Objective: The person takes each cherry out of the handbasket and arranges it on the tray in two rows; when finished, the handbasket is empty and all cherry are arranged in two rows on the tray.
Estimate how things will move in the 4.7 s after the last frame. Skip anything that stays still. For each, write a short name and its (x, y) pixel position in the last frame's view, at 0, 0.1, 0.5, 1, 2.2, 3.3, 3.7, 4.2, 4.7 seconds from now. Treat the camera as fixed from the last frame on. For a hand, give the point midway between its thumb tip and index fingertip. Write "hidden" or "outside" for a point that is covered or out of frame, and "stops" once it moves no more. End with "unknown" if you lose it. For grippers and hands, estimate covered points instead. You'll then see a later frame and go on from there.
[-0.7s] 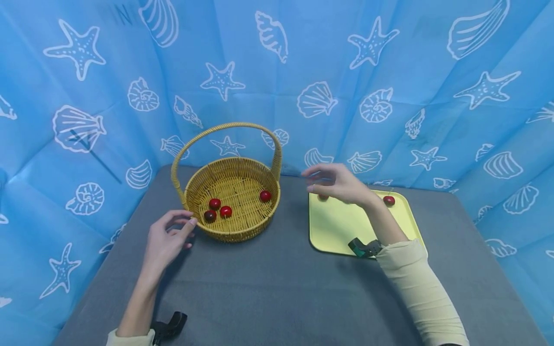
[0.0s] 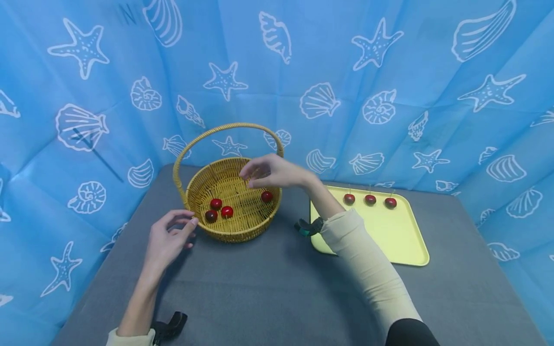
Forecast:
red cherry: (216, 204) (216, 204) (216, 204) (216, 204) (216, 204) (202, 208) (215, 200) (242, 183) (285, 187)
right hand: (250, 183) (243, 183) (229, 186) (221, 188) (217, 203) (208, 209) (219, 201) (247, 184) (290, 189)

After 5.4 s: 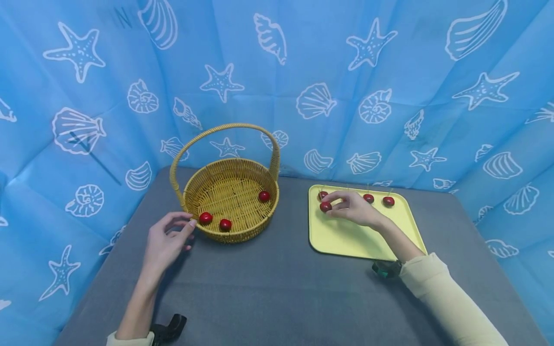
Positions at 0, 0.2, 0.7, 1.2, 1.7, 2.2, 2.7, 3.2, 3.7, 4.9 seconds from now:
red cherry: (205, 218) (205, 218) (205, 218) (205, 218) (205, 218) (205, 218) (205, 218) (205, 218) (203, 218) (219, 192)
right hand: (330, 209) (331, 216) (332, 214) (308, 203) (267, 197) (227, 191) (217, 188) (213, 198) (210, 217) (223, 194)

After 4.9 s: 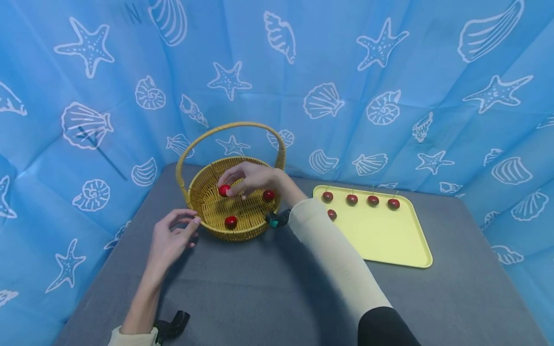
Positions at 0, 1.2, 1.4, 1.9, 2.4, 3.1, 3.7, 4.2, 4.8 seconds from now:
red cherry: (224, 190) (275, 192) (290, 196) (330, 205) (350, 214) stops
right hand: (228, 192) (280, 192) (296, 197) (334, 208) (351, 215) (353, 218) (354, 209) (297, 194) (252, 182)

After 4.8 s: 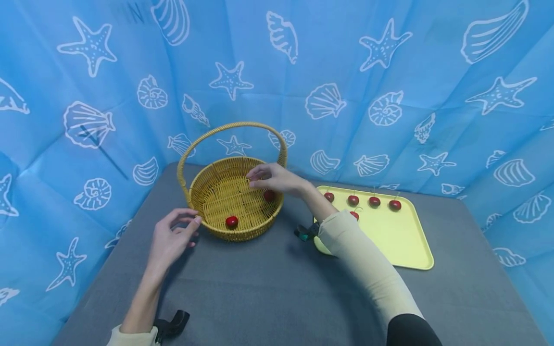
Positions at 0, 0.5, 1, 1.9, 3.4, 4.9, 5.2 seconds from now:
red cherry: (269, 196) (247, 203) (235, 207) (235, 211) (303, 202) (380, 219) (377, 222)
right hand: (253, 182) (241, 192) (228, 191) (239, 214) (308, 205) (383, 221) (381, 224)

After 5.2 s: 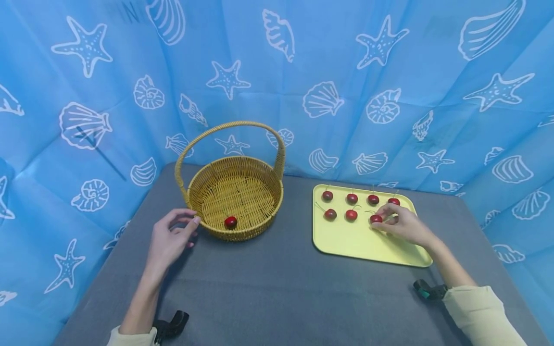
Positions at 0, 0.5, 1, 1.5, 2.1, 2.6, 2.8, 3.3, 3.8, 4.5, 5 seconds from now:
red cherry: (230, 222) (230, 222) (230, 222) (230, 222) (230, 222) (230, 222) (230, 222) (230, 222) (230, 222) (228, 221) (255, 196)
right hand: (380, 222) (373, 214) (333, 204) (288, 197) (243, 191) (223, 193) (223, 199) (225, 203) (225, 211) (232, 220) (259, 195)

